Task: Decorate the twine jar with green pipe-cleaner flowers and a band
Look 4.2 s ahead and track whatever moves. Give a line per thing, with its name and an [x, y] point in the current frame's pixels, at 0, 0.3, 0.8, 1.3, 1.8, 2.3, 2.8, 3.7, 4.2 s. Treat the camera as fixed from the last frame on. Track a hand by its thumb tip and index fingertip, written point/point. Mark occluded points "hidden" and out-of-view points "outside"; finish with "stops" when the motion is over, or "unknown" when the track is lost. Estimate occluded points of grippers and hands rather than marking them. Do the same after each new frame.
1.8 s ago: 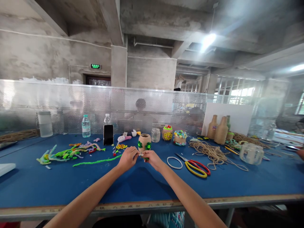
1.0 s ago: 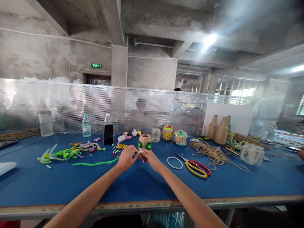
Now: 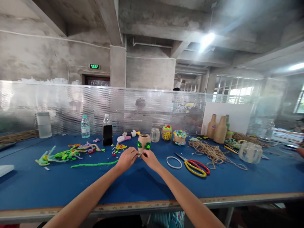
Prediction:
long green pipe cleaner: [105, 164] [106, 167] [106, 166] [103, 167] [103, 168] [105, 169] [113, 157] [117, 154] [117, 156]
left hand: [138, 154]/[138, 155] [138, 155]/[137, 157] [137, 157]/[139, 160] [135, 160]/[138, 161] [136, 159]/[138, 161] [137, 161]/[139, 159] [134, 155]/[133, 154] [141, 158]/[139, 157] [136, 154]/[135, 154]
right hand: [138, 154]/[138, 154] [138, 154]/[139, 154] [138, 157]/[139, 158] [138, 162]/[139, 160] [139, 161]/[140, 160] [141, 158]/[142, 158] [149, 150]/[149, 150] [144, 154]/[145, 156] [149, 149]/[150, 149]

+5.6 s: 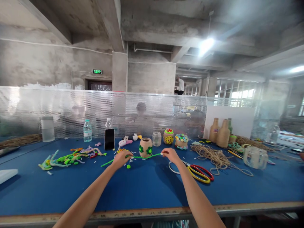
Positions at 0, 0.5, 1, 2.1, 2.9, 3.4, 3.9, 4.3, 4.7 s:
left hand: [133, 156]/[132, 155] [135, 158]/[134, 156] [134, 155]/[133, 155] [134, 154]/[133, 153] [134, 154]/[132, 152] [128, 154]/[127, 153] [127, 153]/[126, 152] [126, 155]/[124, 154] [121, 155]/[119, 155]

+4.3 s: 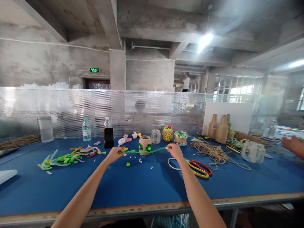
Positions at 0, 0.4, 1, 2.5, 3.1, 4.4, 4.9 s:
long green pipe cleaner: [136, 152] [137, 151] [136, 149] [130, 154] [123, 154] stops
white pipe cleaner: [175, 163] [175, 163] [175, 163] [172, 163] [153, 158] [148, 162] [148, 162]
left hand: [125, 153]/[124, 152] [120, 153]/[119, 153] [113, 151]/[112, 151] [131, 152]/[132, 150] [148, 158]/[149, 157] [146, 155]/[149, 151] [147, 153]/[146, 151]
right hand: [165, 147]/[166, 146] [166, 146]/[167, 146] [167, 146]/[167, 146] [164, 160]/[165, 161] [151, 156]/[152, 155] [147, 149]/[146, 152] [145, 153]/[145, 151]

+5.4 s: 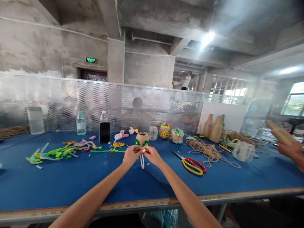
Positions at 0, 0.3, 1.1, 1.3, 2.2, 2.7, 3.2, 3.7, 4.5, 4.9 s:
long green pipe cleaner: [122, 151] [122, 151] [122, 151] [122, 151] [122, 151] [122, 151] [121, 151] [124, 153] [122, 158] [122, 160]
white pipe cleaner: [142, 160] [141, 160] [144, 159] [143, 159] [143, 159] [146, 155] [155, 147] [156, 148] [150, 152] [151, 152]
left hand: [144, 150]/[141, 148] [142, 150]/[140, 148] [140, 147]/[141, 148] [137, 147]/[139, 148] [140, 148]/[141, 151] [139, 147]/[141, 141] [136, 156]/[135, 153] [152, 157]/[151, 153] [145, 144]/[150, 139] [145, 145]/[150, 138]
right hand: [141, 153]/[140, 151] [142, 150]/[140, 147] [139, 155]/[139, 152] [139, 155]/[138, 153] [141, 151]/[141, 147] [144, 147]/[147, 144] [156, 138]/[155, 139] [158, 139]/[157, 140] [152, 142]/[151, 144] [152, 142]/[151, 144]

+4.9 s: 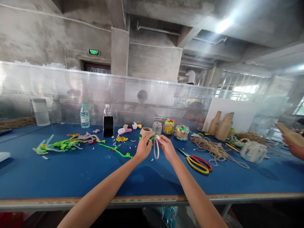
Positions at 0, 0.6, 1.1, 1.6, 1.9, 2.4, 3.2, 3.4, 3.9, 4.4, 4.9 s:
long green pipe cleaner: [127, 156] [126, 158] [126, 155] [125, 156] [123, 158] [122, 159] [123, 154] [125, 151] [126, 148] [128, 139] [129, 144]
white pipe cleaner: [156, 148] [155, 149] [154, 150] [154, 150] [153, 151] [150, 153] [150, 153] [148, 153] [152, 154] [155, 147] [155, 148]
left hand: [150, 141]/[155, 134] [152, 140]/[156, 136] [152, 139]/[153, 139] [153, 137]/[153, 138] [152, 138]/[151, 139] [149, 137]/[148, 137] [149, 136]/[148, 137] [150, 137]/[149, 138] [149, 137]/[149, 136] [159, 154]/[156, 145] [162, 157]/[162, 152]
right hand: [157, 138]/[156, 140] [156, 139]/[155, 141] [153, 140]/[152, 144] [154, 139]/[153, 142] [152, 141]/[152, 143] [147, 146]/[148, 143] [148, 144]/[147, 145] [148, 144]/[147, 143] [151, 141]/[150, 144] [158, 136]/[156, 138] [160, 135]/[159, 137]

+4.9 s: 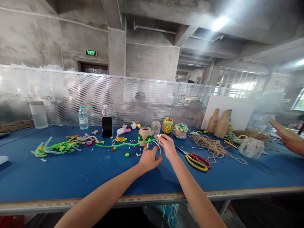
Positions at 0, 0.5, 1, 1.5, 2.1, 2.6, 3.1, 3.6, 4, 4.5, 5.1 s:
long green pipe cleaner: [127, 144] [132, 145] [136, 144] [150, 135] [153, 107] [158, 111] [152, 115] [153, 116] [138, 133] [142, 129] [144, 128]
white pipe cleaner: [154, 148] [160, 149] [158, 147] [151, 131] [140, 101] [158, 113] [159, 113] [151, 116] [148, 116] [142, 110] [143, 113]
left hand: [160, 156]/[160, 151] [158, 152]/[160, 157] [157, 150]/[161, 153] [146, 135]/[153, 130] [144, 117]/[150, 110] [154, 119]/[157, 114] [154, 121]/[157, 116] [152, 122]/[153, 119] [146, 117]/[151, 116] [139, 111]/[145, 109] [140, 114]/[145, 113]
right hand: [158, 134]/[157, 136] [163, 134]/[163, 135] [165, 135]/[167, 136] [164, 125]/[165, 126] [160, 98]/[159, 99] [164, 99]/[163, 100] [163, 98]/[163, 100] [159, 100]/[160, 102] [159, 100]/[157, 98] [152, 104]/[151, 101] [154, 102]/[154, 100]

